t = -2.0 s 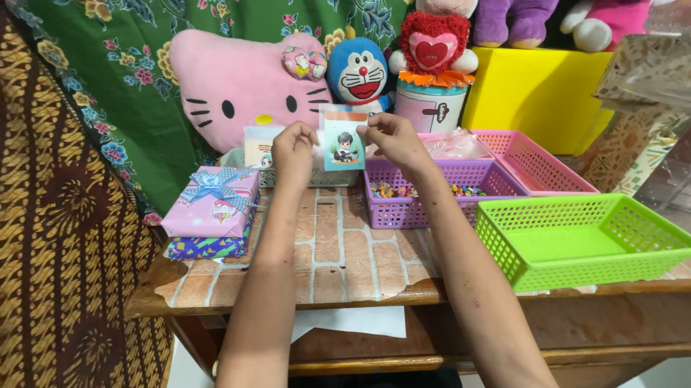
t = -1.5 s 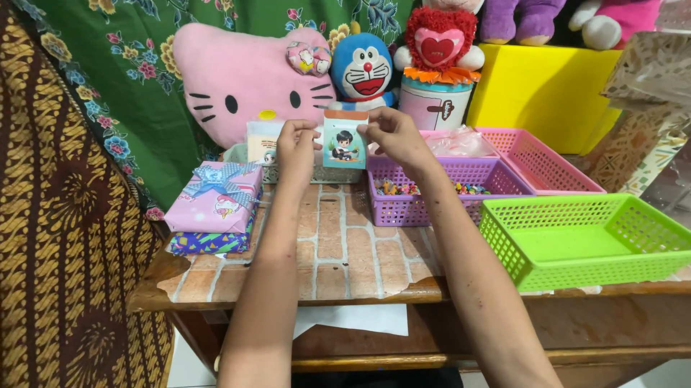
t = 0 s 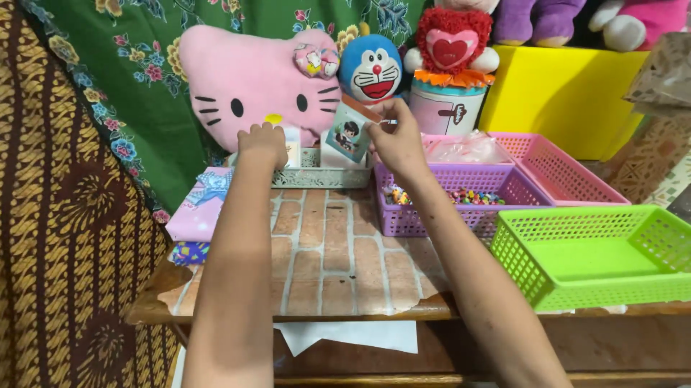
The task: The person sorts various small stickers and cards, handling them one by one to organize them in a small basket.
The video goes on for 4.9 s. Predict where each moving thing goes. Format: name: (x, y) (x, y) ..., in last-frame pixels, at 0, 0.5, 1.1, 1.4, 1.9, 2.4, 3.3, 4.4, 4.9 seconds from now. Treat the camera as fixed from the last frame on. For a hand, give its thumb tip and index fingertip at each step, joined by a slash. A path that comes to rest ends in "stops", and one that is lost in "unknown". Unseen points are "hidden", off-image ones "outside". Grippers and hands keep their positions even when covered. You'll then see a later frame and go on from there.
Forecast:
teal cartoon boy card in clear sleeve: (350, 131) (335, 137) (309, 152) hidden hidden hidden hidden hidden hidden
beige card with cartoon girl on scooter: (292, 154) (292, 154) (292, 154) (292, 154) (289, 150) (299, 144) (384, 136) (417, 87) (403, 102)
clear plastic card sleeve: hidden hidden hidden hidden (344, 150) (349, 120) (357, 116) (395, 149) (395, 149)
left hand: (280, 147)/(277, 137) (265, 154)/(276, 148) (261, 155)/(275, 151) (264, 146)/(274, 150) (264, 137)/(280, 131) (283, 130)/(289, 130) (371, 133)/(339, 91) (379, 155)/(374, 150) (377, 154)/(373, 150)
right hand: (367, 125)/(372, 111) (363, 124)/(362, 112) (308, 124)/(302, 124) (311, 126)/(307, 113) (351, 138)/(347, 133) (358, 96)/(350, 96) (402, 126)/(400, 118) (411, 110)/(419, 101) (408, 121)/(418, 113)

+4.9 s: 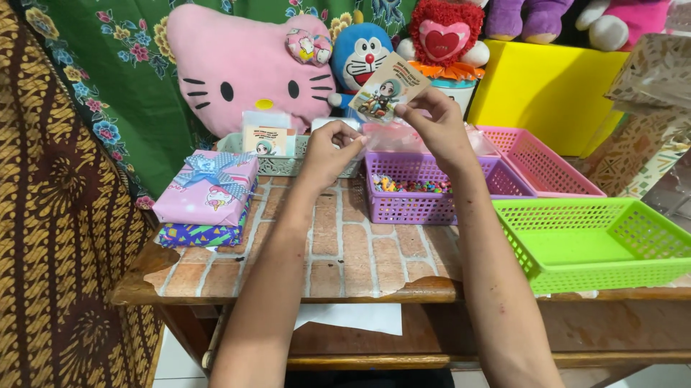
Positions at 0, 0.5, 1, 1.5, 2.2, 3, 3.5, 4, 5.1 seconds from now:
beige card with cartoon girl on scooter: (389, 89) (390, 96) (372, 106) (356, 130) (353, 134) (349, 136) stops
clear plastic card sleeve: (381, 136) (379, 139) (371, 138) (358, 143) (353, 142) stops
right hand: (394, 109)/(404, 101) (397, 107)/(400, 107) (388, 111)/(400, 69) (371, 121)/(366, 108) (365, 132)/(367, 112) (367, 127)/(361, 122) (367, 124)/(361, 117) (360, 134)/(353, 117) (357, 129)/(356, 124)

